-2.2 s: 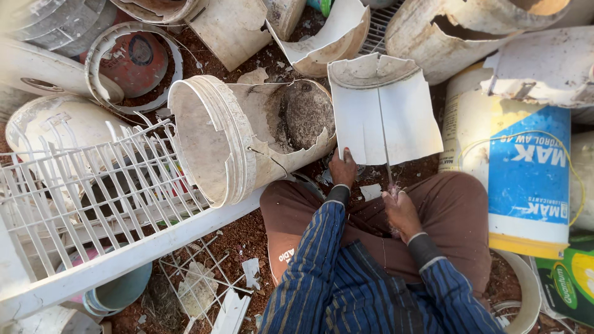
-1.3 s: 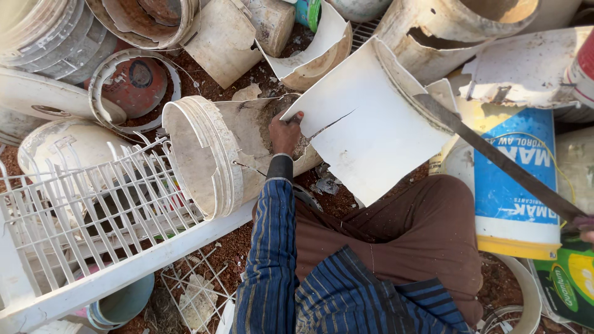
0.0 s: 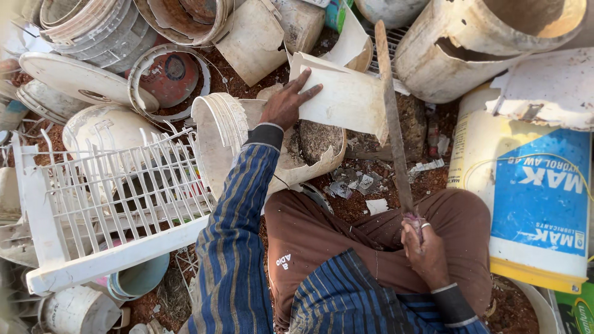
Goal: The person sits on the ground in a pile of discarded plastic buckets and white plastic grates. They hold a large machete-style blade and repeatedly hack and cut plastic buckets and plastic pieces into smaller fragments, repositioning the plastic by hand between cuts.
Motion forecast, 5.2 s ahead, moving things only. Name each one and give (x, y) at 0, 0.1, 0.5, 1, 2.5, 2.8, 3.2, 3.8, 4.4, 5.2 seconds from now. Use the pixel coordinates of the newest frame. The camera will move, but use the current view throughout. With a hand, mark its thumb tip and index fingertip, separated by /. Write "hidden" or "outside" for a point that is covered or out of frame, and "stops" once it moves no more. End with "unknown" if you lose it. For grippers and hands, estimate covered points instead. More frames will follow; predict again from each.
long machete blade: (396, 139) (397, 148) (396, 155) (413, 145) (435, 158) (414, 153) (427, 163) (476, 190) (410, 133) (540, 60)
large curved white bucket section: (342, 97) (342, 103) (333, 118) (333, 85) (348, 92) (341, 87) (353, 100) (360, 97) (375, 46) (358, 66)
left hand: (302, 99)/(319, 87) (299, 111)/(318, 99) (309, 123)/(293, 112) (291, 78)/(283, 61) (324, 65)/(322, 51) (321, 59)/(316, 56) (333, 62)/(334, 60) (339, 60)/(337, 58) (373, 48)/(371, 40) (337, 79)/(324, 67)
right hand: (407, 226)/(403, 225) (403, 233)/(399, 233) (401, 236)/(398, 238) (415, 236)/(414, 244) (448, 242)/(454, 244) (444, 249)/(453, 252) (472, 230)/(485, 236) (484, 233)/(493, 235) (424, 198)/(431, 209) (456, 153)/(444, 163)

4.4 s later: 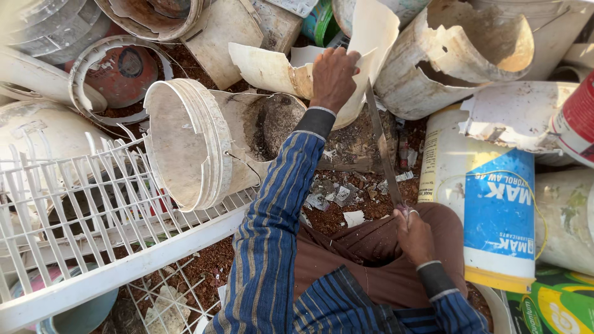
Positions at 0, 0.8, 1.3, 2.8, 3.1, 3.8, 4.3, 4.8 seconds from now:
long machete blade: (383, 148) (507, 95) (373, 112) (394, 154) (418, 121) (404, 167) (377, 192) (420, 231)
large curved white bucket section: (360, 65) (338, 82) (327, 89) (329, 92) (319, 86) (297, 104) (290, 145) (324, 101)
left hand: (358, 67)/(356, 58) (317, 92)/(304, 79) (312, 105)/(304, 95) (315, 105)/(305, 103) (303, 101)/(292, 97) (281, 108)/(274, 100) (277, 152)/(275, 147) (309, 116)/(311, 113)
right hand: (397, 210)/(402, 220) (437, 173)/(423, 180) (404, 185)/(412, 191) (428, 209)/(434, 218) (434, 214)/(436, 222) (429, 224)/(436, 234) (395, 236)/(397, 245) (456, 271)/(468, 270)

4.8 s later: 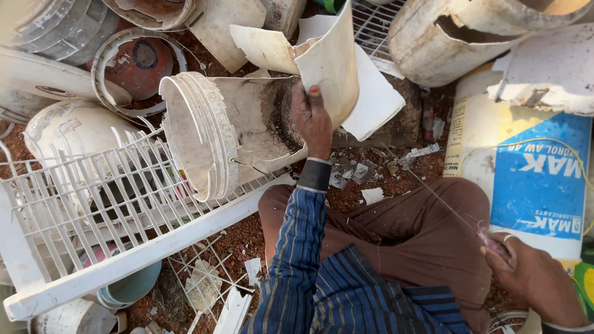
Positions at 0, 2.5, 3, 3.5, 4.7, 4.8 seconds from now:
long machete blade: (445, 206) (364, 163) (383, 178) (381, 178) outside (533, 9)
stained cream bucket fragment: (274, 48) (274, 48) (274, 48) (274, 48) (321, 32) (316, 30)
right hand: (484, 250)/(499, 247) (407, 212)/(403, 215) (425, 237)/(423, 233) (425, 243)/(422, 240) (453, 87)/(451, 95) (489, 32)/(471, 36)

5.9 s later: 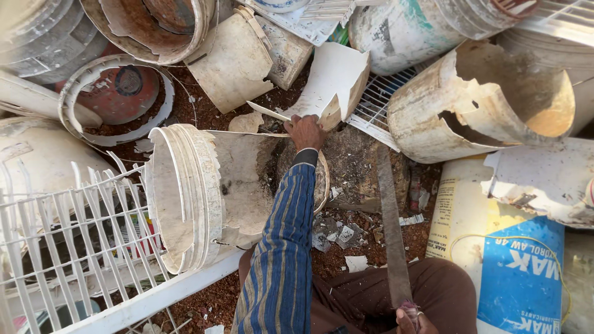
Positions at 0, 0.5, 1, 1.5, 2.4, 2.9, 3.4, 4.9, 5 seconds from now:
long machete blade: (394, 232) (409, 140) (403, 254) (422, 268) (420, 257) (419, 243) hidden (442, 258) (479, 236)
stained cream bucket fragment: (327, 91) (301, 102) (321, 91) (298, 89) (368, 179) hidden hidden hidden hidden
broken white bucket with wire handle: (230, 193) (230, 193) (230, 193) (230, 193) (230, 193) (230, 193) (230, 193) (283, 142) (291, 142)
left hand: (318, 127)/(319, 124) (283, 130)/(279, 125) (324, 103)/(321, 99) (334, 119)/(328, 114) (339, 172)/(325, 163) unknown
right hand: (401, 299)/(401, 302) (394, 261)/(390, 265) (435, 321)/(437, 309) (471, 313)/(477, 311) (458, 262)/(461, 253) (460, 239)/(462, 228) unknown

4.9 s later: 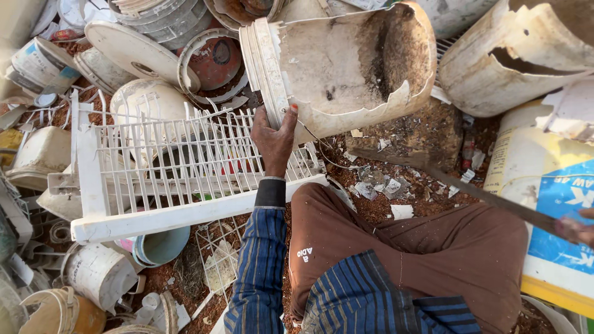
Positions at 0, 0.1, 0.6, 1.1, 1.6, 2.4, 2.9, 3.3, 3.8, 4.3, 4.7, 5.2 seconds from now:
long machete blade: (492, 199) (529, 166) (446, 65) (403, 106) (397, 89) (404, 147) (397, 138) (445, 46) (407, 147) (394, 88) (572, 17) (381, 112)
broken white bucket with wire handle: (336, 72) (343, 81) (341, 78) (342, 78) (325, 81) (332, 78) (320, 90) (324, 84) (330, 84) (322, 92) (323, 63) (314, 90)
left hand: (295, 108)/(282, 110) (308, 110)/(294, 113) (327, 108)/(309, 109) (324, 110)/(306, 112) (304, 107)/(288, 113) (296, 97)/(281, 98) (278, 111)/(263, 113) (284, 93)/(270, 98) (293, 88)/(280, 92) (280, 98)/(270, 102) (308, 81)/(290, 82) (308, 131)/(287, 128)
right hand: (534, 230)/(537, 214) (545, 234)/(548, 219) (459, 171)/(465, 163) (412, 117)/(415, 131) (418, 153)/(430, 166) (414, 181)/(422, 189) (415, 215)/(425, 223) (442, 142)/(452, 140) (413, 185)/(420, 190) (420, 172)/(428, 176) (491, 109)/(496, 106) (403, 156)/(402, 154)

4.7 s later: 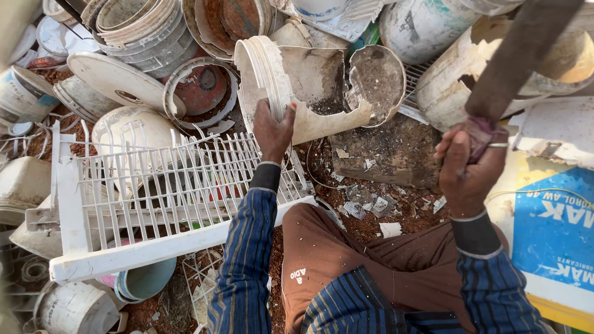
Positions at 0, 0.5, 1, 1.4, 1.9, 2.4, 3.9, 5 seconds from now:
long machete blade: (520, 56) (363, 133) (423, 165) (448, 219) (428, 184) (433, 194) (464, 73) (409, 187)
broken white bucket with wire handle: (306, 91) (298, 115) (273, 115) (260, 114) (254, 113) stops
dirty round bucket base: hidden (368, 89) (368, 89) (368, 89) (364, 98) (364, 96) (372, 108) (336, 167)
left hand: (293, 107)/(275, 108) (294, 154)/(274, 151) (243, 124)/(230, 128) (242, 116)/(211, 104) (363, 115)/(362, 122) (346, 106)/(345, 112) (353, 125)/(349, 119) (316, 161)/(314, 160)
right hand: (460, 134)/(464, 130) (385, 174)/(384, 172) (434, 233)/(434, 235) (509, 265)/(517, 257) (491, 207)/(512, 217) (494, 228)/(515, 236) (453, 160)/(449, 159) (451, 232)/(457, 234)

